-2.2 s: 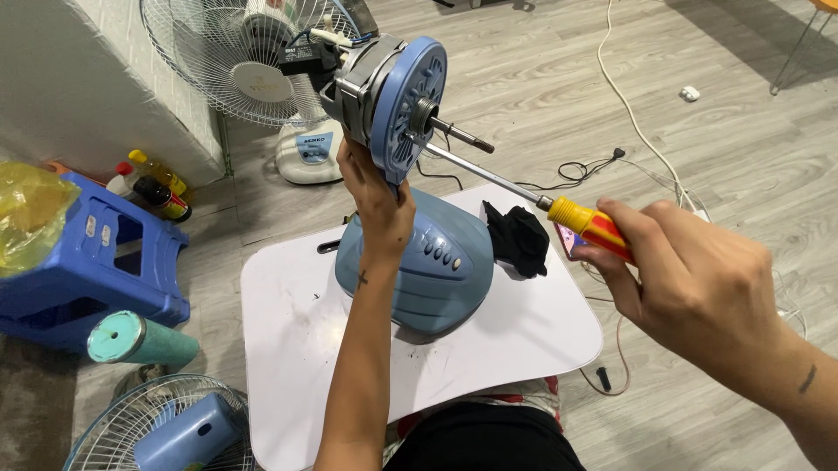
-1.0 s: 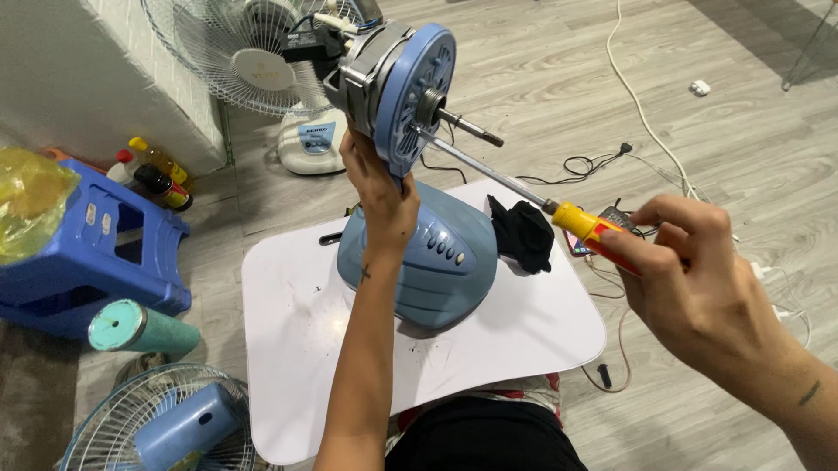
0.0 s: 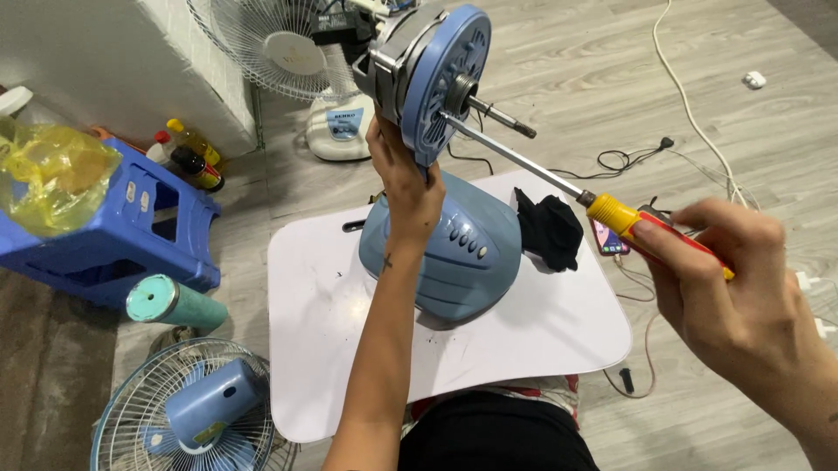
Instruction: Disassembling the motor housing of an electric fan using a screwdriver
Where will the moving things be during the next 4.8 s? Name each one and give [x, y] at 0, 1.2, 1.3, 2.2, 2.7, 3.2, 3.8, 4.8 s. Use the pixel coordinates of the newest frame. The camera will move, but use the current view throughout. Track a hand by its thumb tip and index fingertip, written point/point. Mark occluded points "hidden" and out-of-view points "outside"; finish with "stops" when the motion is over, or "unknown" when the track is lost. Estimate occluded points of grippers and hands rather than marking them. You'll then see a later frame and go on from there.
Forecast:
yellow and red screwdriver: [596, 204] [589, 210] [589, 209] [591, 207] [588, 207] [579, 206] [574, 207] [596, 209]
blue fan body with motor: [432, 177] [435, 178] [436, 177] [434, 178] [435, 177] [434, 179] [419, 180] [404, 191]
left hand: [429, 162]/[387, 103] [430, 162]/[391, 106] [431, 164]/[393, 106] [431, 159]/[392, 111] [432, 158]/[392, 109] [433, 158]/[392, 109] [391, 124]/[361, 65] [381, 122]/[339, 85]
right hand: [651, 235]/[652, 223] [635, 250]/[645, 207] [627, 254]/[643, 201] [628, 245]/[651, 198] [641, 246]/[655, 209] [613, 252]/[615, 200] [616, 242]/[609, 194] [621, 248]/[589, 192]

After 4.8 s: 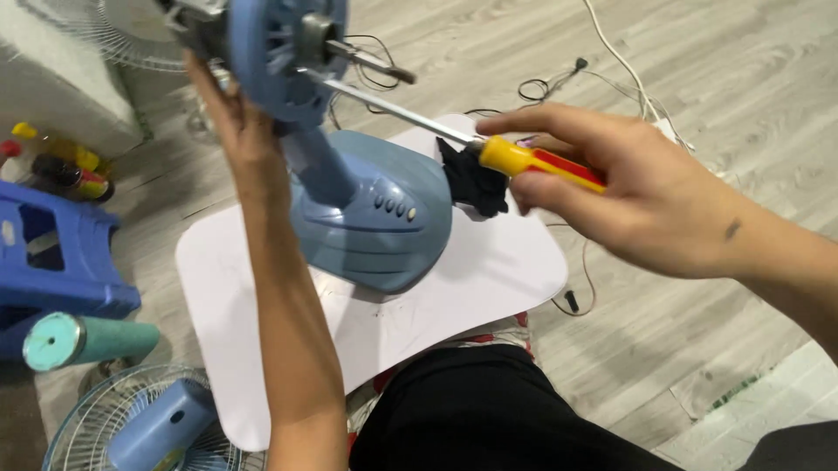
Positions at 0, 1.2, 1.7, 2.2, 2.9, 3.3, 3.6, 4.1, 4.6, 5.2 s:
yellow and red screwdriver: [487, 149] [479, 165] [464, 195] [444, 283] [489, 214] [462, 217] [470, 240] stops
blue fan body with motor: [321, 164] [326, 166] [324, 156] [333, 164] [364, 173] [340, 179] [355, 179] stops
teal tumbler: [89, 340] [89, 340] [89, 340] [89, 340] [89, 340] [89, 340] [89, 340] [99, 319] [8, 353] [243, 439]
left hand: [255, 90]/[191, 53] [264, 102]/[197, 50] [272, 89]/[210, 38] [332, 134]/[235, 65] [363, 164]/[302, 109] [362, 201]/[286, 142] [132, 361]/[141, 344] [124, 305]/[40, 324] [59, 340]/outside outside/[235, 437]
right hand: [518, 187]/[479, 131] [501, 209]/[467, 156] [485, 221]/[448, 197] [454, 294]/[443, 283] [482, 229]/[478, 219] [456, 243]/[466, 220] [475, 248]/[470, 237] [484, 240]/[481, 236] [477, 257]/[473, 240] [478, 255]/[477, 244]

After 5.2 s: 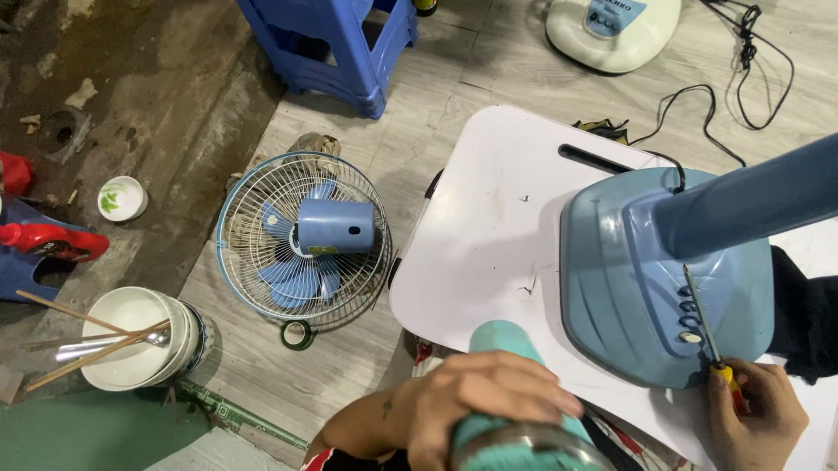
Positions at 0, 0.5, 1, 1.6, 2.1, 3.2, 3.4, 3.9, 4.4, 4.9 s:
yellow and red screwdriver: [716, 362] [725, 365] [723, 366] [790, 369] [796, 365] [803, 360] [807, 345] [817, 343] [807, 358] [820, 360]
blue fan body with motor: [707, 220] [707, 220] [707, 220] [707, 220] [707, 220] [707, 220] [707, 220] [711, 227] [628, 236] [676, 205]
teal tumbler: [517, 412] [545, 390] [545, 389] [505, 378] [333, 101] [321, 109] stops
left hand: outside/[530, 416] outside/[569, 453] outside/[580, 460] [486, 466]/[522, 389] [355, 114]/[305, 72] [325, 96]/[281, 81] [419, 142]/[395, 97] [762, 256]/[737, 183] [723, 271]/[676, 222] [722, 266]/[771, 200]
right hand: [715, 381]/[728, 372] [725, 381]/[735, 372] [722, 384]/[732, 372] [786, 375]/[782, 374] [832, 354]/[814, 360] [814, 358]/[797, 351] [822, 358]/[798, 348] [830, 357]/[805, 349] [822, 372]/[803, 366] [831, 375]/[813, 369]

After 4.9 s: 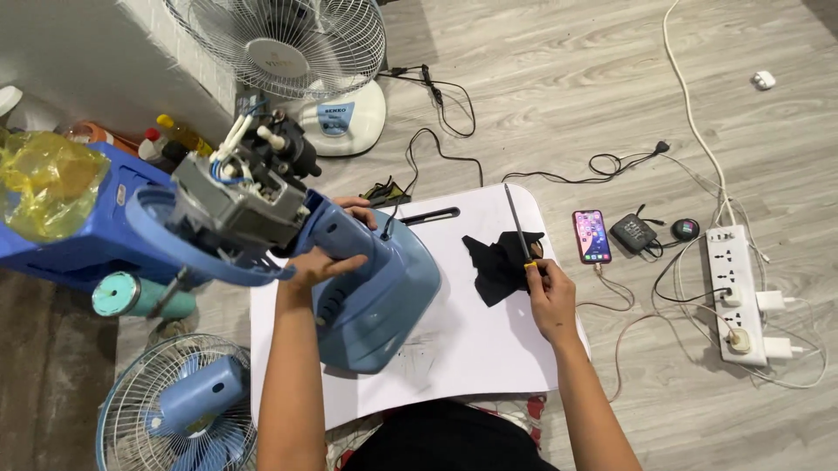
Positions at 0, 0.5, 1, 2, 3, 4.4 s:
yellow and red screwdriver: [529, 260] [525, 265] [518, 261] hidden [409, 313] [409, 313]
blue fan body with motor: [321, 242] [328, 231] [331, 225] [335, 228] [317, 206] [280, 247]
left hand: [372, 260]/[368, 209] [373, 257]/[377, 200] [281, 321]/[276, 299] [259, 361]/[250, 340] [297, 363]/[299, 358] [227, 397]/[225, 380]
right hand: [529, 268]/[526, 269] [525, 273]/[525, 272] [517, 270]/[519, 269] [300, 241]/[320, 203] [299, 229]/[327, 190] [441, 293]/[431, 281]

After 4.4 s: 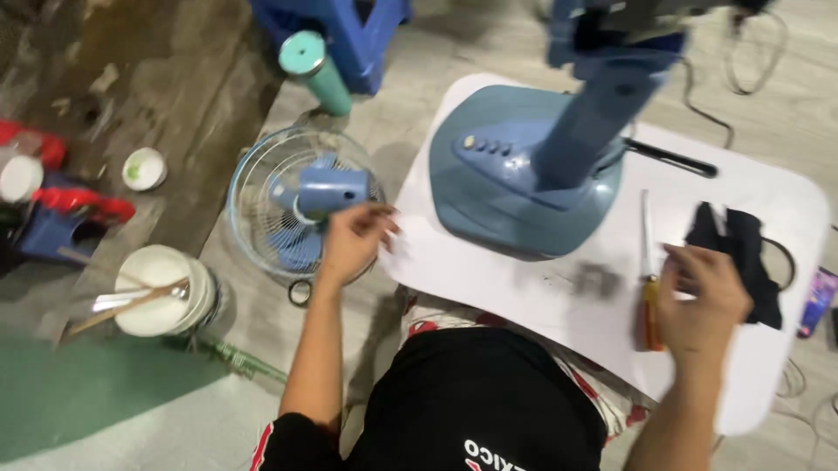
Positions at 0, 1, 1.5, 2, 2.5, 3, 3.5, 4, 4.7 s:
blue fan body with motor: [576, 137] [576, 137] [576, 137] [576, 137] [592, 126] [588, 142] [593, 138] [592, 142] [547, 144]
blue plastic motor cover: [333, 191] [346, 171] [507, 234] outside outside outside outside outside outside
left hand: [388, 228]/[393, 212] [296, 197]/[283, 174] [449, 244]/[444, 214] [515, 177]/[516, 120] [586, 75]/outside [573, 78]/outside [566, 83]/outside [590, 157]/[509, 54] [578, 170]/[553, 86]
right hand: [665, 271]/[665, 252] [657, 254]/[668, 240] [642, 282]/[697, 228] [738, 240]/outside [709, 83]/outside [657, 103]/outside [637, 92]/outside [747, 157]/outside [652, 272]/[648, 261]

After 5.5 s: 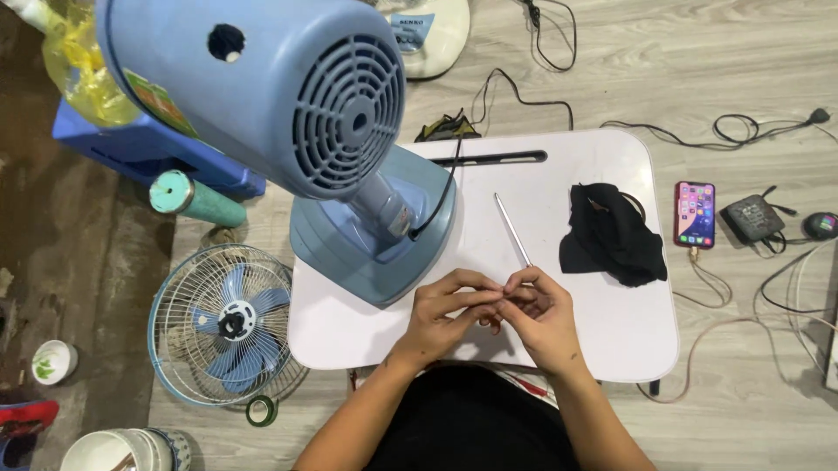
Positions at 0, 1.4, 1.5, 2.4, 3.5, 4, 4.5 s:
yellow and red screwdriver: [520, 249] [543, 293] [545, 294] [663, 272] [621, 212] [621, 213] [618, 223]
blue plastic motor cover: [255, 92] [255, 92] [255, 92] [255, 92] [259, 70] stops
small metal screw: [504, 293] [437, 257] [435, 258] [449, 192] [383, 121] stops
left hand: [496, 310]/[500, 297] [431, 261]/[437, 250] [430, 262]/[435, 251] [473, 219]/[445, 168] [369, 188]/[154, 164] [390, 172]/[164, 148] [385, 171]/[166, 146]
right hand: [494, 304]/[506, 292] [596, 335]/[591, 319] [597, 336]/[593, 319] [711, 306]/[803, 304] [708, 248]/[813, 265] [708, 264]/outside [733, 299]/outside

